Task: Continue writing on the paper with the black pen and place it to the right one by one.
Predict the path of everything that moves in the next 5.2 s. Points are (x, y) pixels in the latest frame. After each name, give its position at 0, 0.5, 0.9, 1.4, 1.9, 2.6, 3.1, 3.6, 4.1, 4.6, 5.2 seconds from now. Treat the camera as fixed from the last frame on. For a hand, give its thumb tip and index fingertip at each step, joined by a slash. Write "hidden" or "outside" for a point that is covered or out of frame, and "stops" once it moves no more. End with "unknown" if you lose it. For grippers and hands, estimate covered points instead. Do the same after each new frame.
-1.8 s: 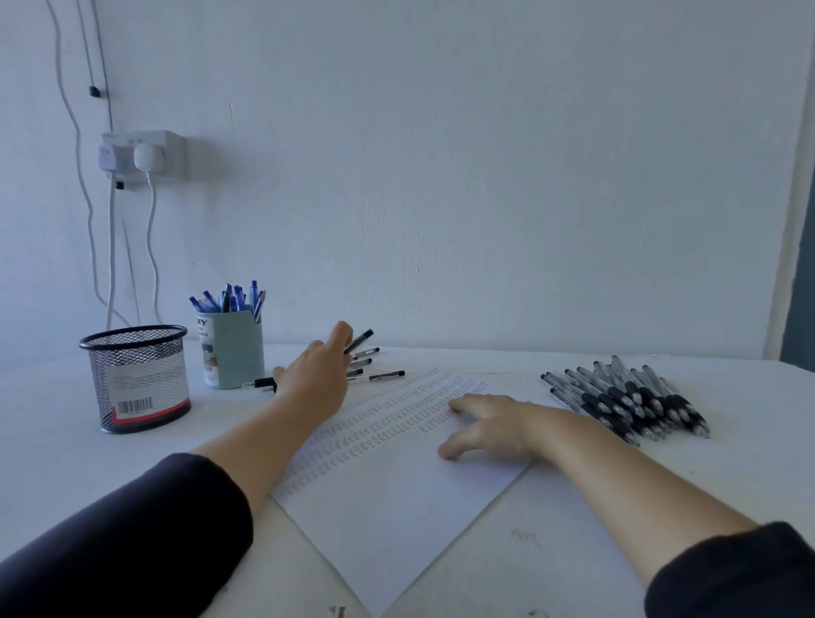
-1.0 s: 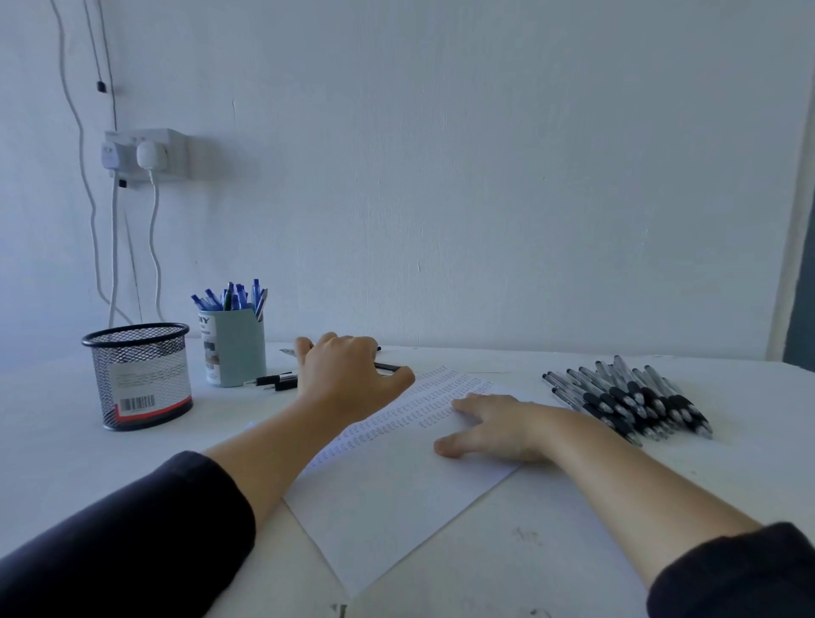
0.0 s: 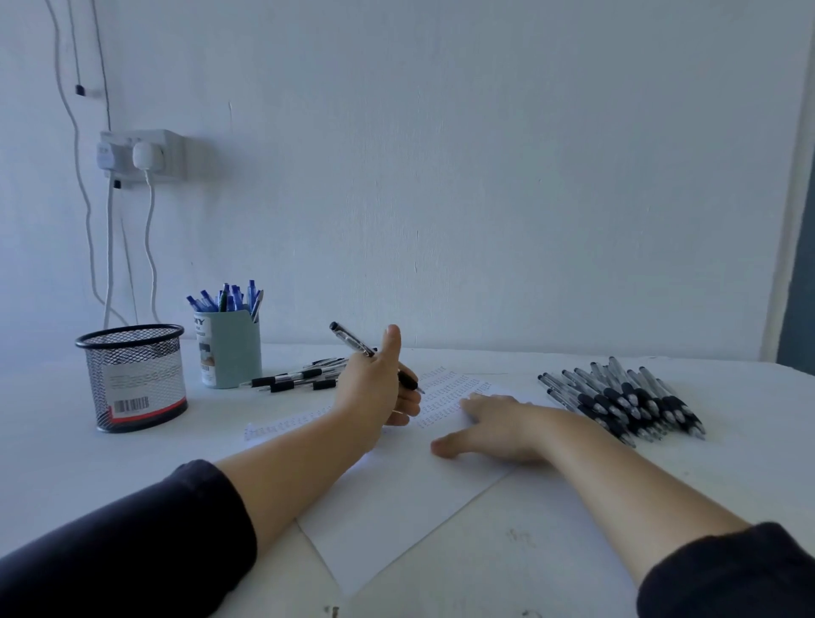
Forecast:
black pen with clear barrel: (376, 358) (383, 363) (388, 364) (387, 364) (389, 364) (393, 365) (394, 364) (351, 345) (354, 347) (358, 339) (405, 349)
left hand: (399, 328)/(415, 380) (404, 399)/(410, 406) (407, 399)/(411, 407) (405, 397)/(411, 406) (407, 399)/(413, 408) (414, 401)/(419, 409) (415, 400)/(417, 406) (379, 338)/(392, 364) (352, 319)/(364, 332) (356, 323)/(361, 340) (403, 345)/(410, 354)
right hand: (429, 445)/(458, 413) (429, 444)/(455, 398) (429, 446)/(455, 398) (428, 445)/(455, 398) (428, 447)/(456, 399) (428, 447)/(455, 398) (429, 447)/(454, 398) (430, 444)/(454, 400) (436, 446)/(453, 402) (434, 446)/(451, 403) (435, 381)/(435, 367)

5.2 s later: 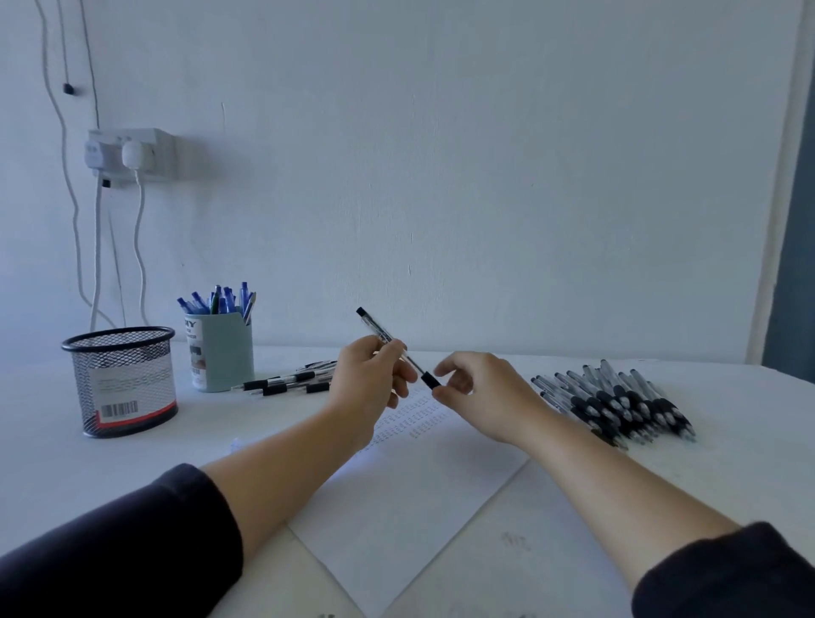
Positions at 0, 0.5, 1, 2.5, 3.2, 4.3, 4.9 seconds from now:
black pen with clear barrel: (400, 352) (574, 319) (644, 395) hidden hidden hidden hidden
black pen with clear barrel: hidden hidden hidden (312, 376) (369, 357) (380, 364) (382, 372)
left hand: (398, 348)/(404, 357) (407, 370)/(412, 381) (407, 380)/(415, 392) (330, 380)/(344, 377) (427, 371)/(364, 373) (412, 370)/(417, 397) (404, 400)/(407, 404)
right hand: (429, 384)/(429, 370) (596, 338)/(590, 348) (635, 376)/(651, 401) (412, 472)/(397, 421) (412, 462)/(431, 403) (413, 457)/(444, 396) (412, 456)/(442, 397)

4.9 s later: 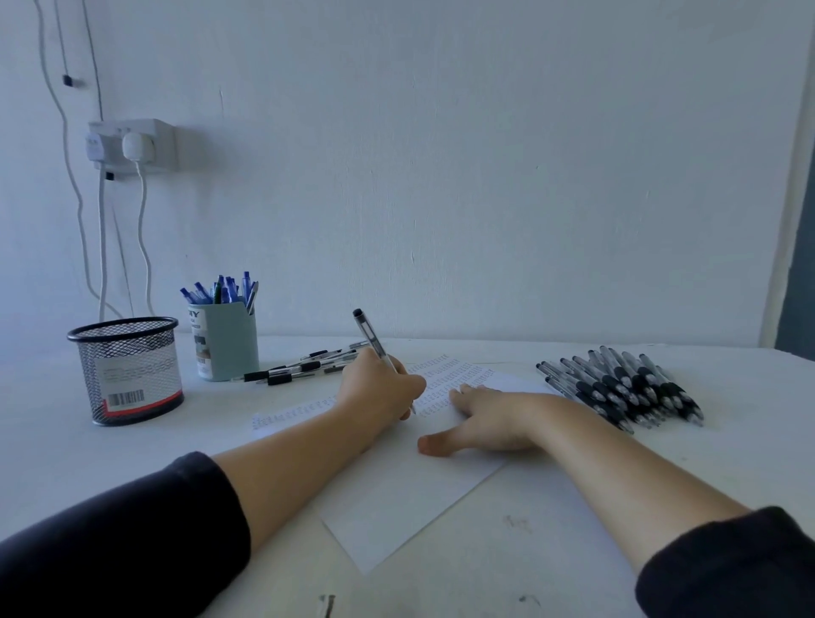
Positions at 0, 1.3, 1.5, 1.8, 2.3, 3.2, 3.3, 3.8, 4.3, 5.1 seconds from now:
white sheet of paper with writing: (396, 452) (396, 452) (396, 452) (396, 452) (396, 452) (421, 468) stops
black pen with clear barrel: (385, 359) (388, 357) (388, 359) (388, 359) (390, 358) (348, 340) (352, 340) (367, 330) (405, 346) (658, 379)
left hand: (407, 386)/(410, 390) (408, 387)/(411, 394) (411, 388)/(414, 395) (411, 389)/(413, 396) (413, 388)/(415, 397) (353, 314)/(359, 324) (358, 315)/(363, 328) (380, 324)/(379, 339) (427, 335)/(415, 332) (413, 345)/(426, 367)
right hand: (415, 442)/(446, 384) (415, 442)/(447, 384) (415, 442)/(447, 384) (415, 442)/(447, 384) (415, 443)/(447, 384) (440, 415)/(441, 406) (440, 411)/(439, 405) (439, 400)/(454, 403) (429, 392)/(435, 389) (660, 371)/(667, 384)

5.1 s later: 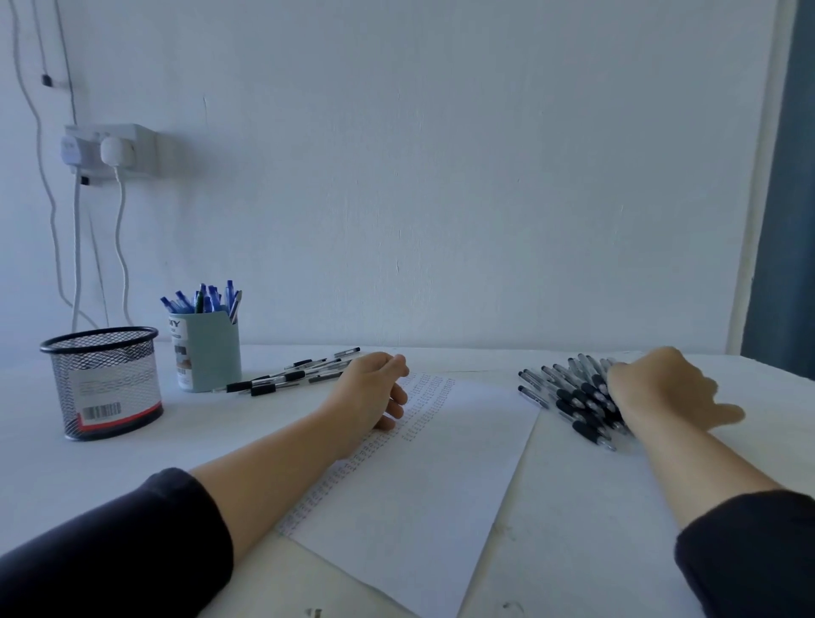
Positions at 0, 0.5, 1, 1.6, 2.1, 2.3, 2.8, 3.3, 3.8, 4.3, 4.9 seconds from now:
white sheet of paper with writing: (413, 479) (413, 479) (385, 473) (384, 474) (382, 471) (383, 472) (383, 472) (385, 470) (386, 456) stops
black pen with clear barrel: hidden hidden hidden (285, 375) (293, 337) (291, 335) (342, 356) (358, 368) (356, 362) (364, 366) (366, 367)
left hand: (399, 354)/(411, 376) (389, 349)/(402, 371) (269, 360)/(291, 351) (307, 376)/(308, 386) (291, 328)/(297, 330) (292, 330)/(297, 321) (395, 364)/(343, 371) (361, 356)/(371, 341) (392, 379)/(390, 386) (386, 395)/(388, 401) (388, 396)/(391, 402)
right hand: (635, 378)/(642, 391) (500, 331)/(503, 319) (417, 456)/(398, 417) (415, 452)/(398, 413) (416, 452)/(400, 414) (416, 452)/(400, 412) (416, 452)/(402, 413) (415, 451)/(427, 395) (409, 438)/(448, 391) stops

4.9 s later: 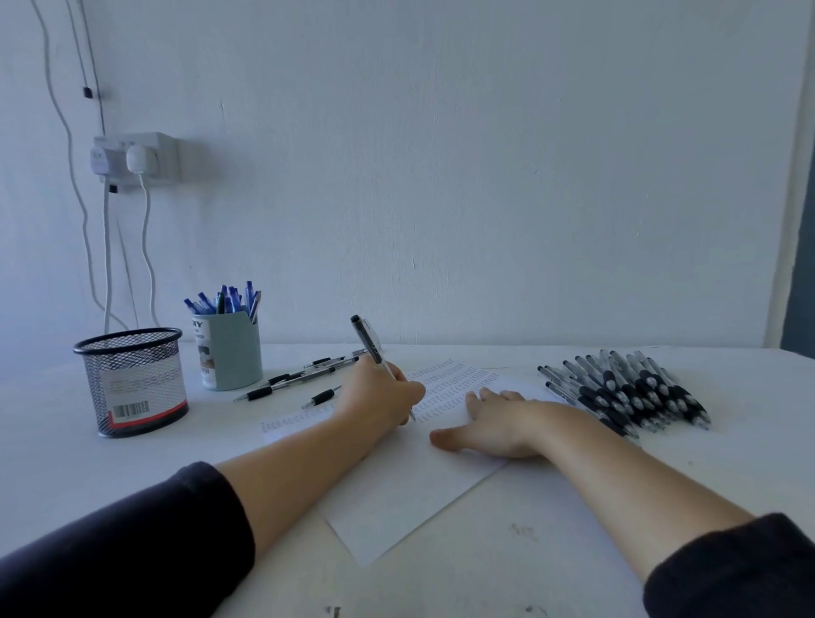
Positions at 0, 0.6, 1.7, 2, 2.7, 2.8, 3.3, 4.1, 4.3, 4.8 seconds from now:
white sheet of paper with writing: (402, 454) (402, 454) (402, 454) (402, 454) (408, 480) (412, 482) (419, 488) (420, 490) (420, 490) (405, 484)
black pen with clear barrel: (383, 364) (383, 364) (388, 363) (387, 364) (355, 351) (359, 359) (388, 363) (549, 394) stops
left hand: (405, 394)/(408, 400) (406, 392)/(408, 398) (411, 393)/(412, 400) (408, 392)/(409, 399) (353, 324)/(364, 336) (358, 332)/(369, 343) (379, 341)/(390, 353) (409, 376)/(419, 385) (393, 364)/(407, 375) (323, 386)/(335, 390)
right hand: (429, 435)/(466, 387) (429, 436)/(466, 387) (428, 435)/(466, 386) (429, 434)/(466, 386) (430, 453)/(442, 398) (433, 452)/(440, 400) (424, 402)/(428, 404) (536, 372)/(553, 382) (537, 384)/(541, 389) (441, 441)/(438, 405)

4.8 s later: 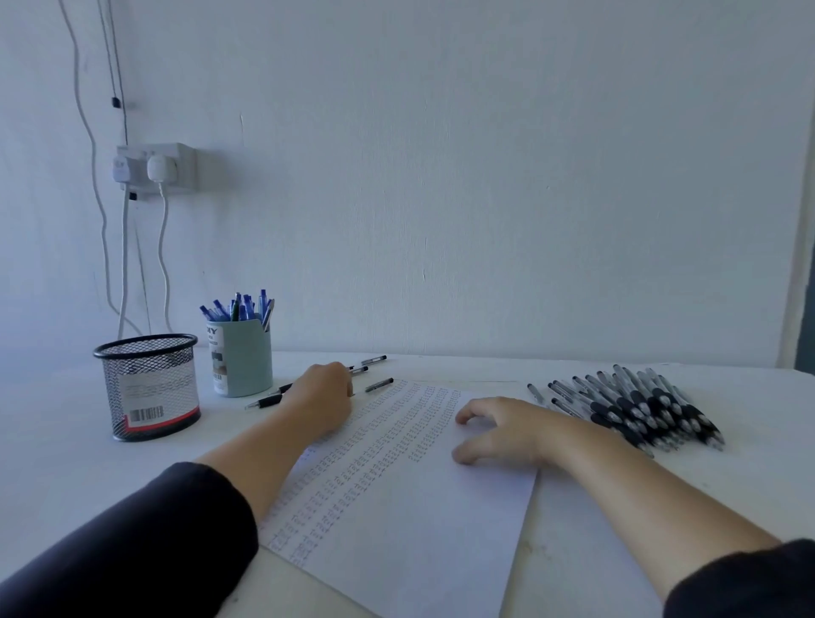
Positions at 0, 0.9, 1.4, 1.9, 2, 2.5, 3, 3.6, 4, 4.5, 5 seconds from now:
white sheet of paper with writing: (414, 497) (417, 474) stops
black pen with clear barrel: (353, 396) (366, 382) (387, 386) (393, 371) (392, 373) (397, 375) stops
left hand: (333, 395)/(345, 400) (426, 384)/(367, 392) (413, 378)/(391, 372) (422, 389)/(419, 401) (415, 401)/(414, 405) stops
right hand: (451, 454)/(448, 417) (457, 437)/(473, 408) (461, 429)/(473, 399) (439, 451)/(454, 405) stops

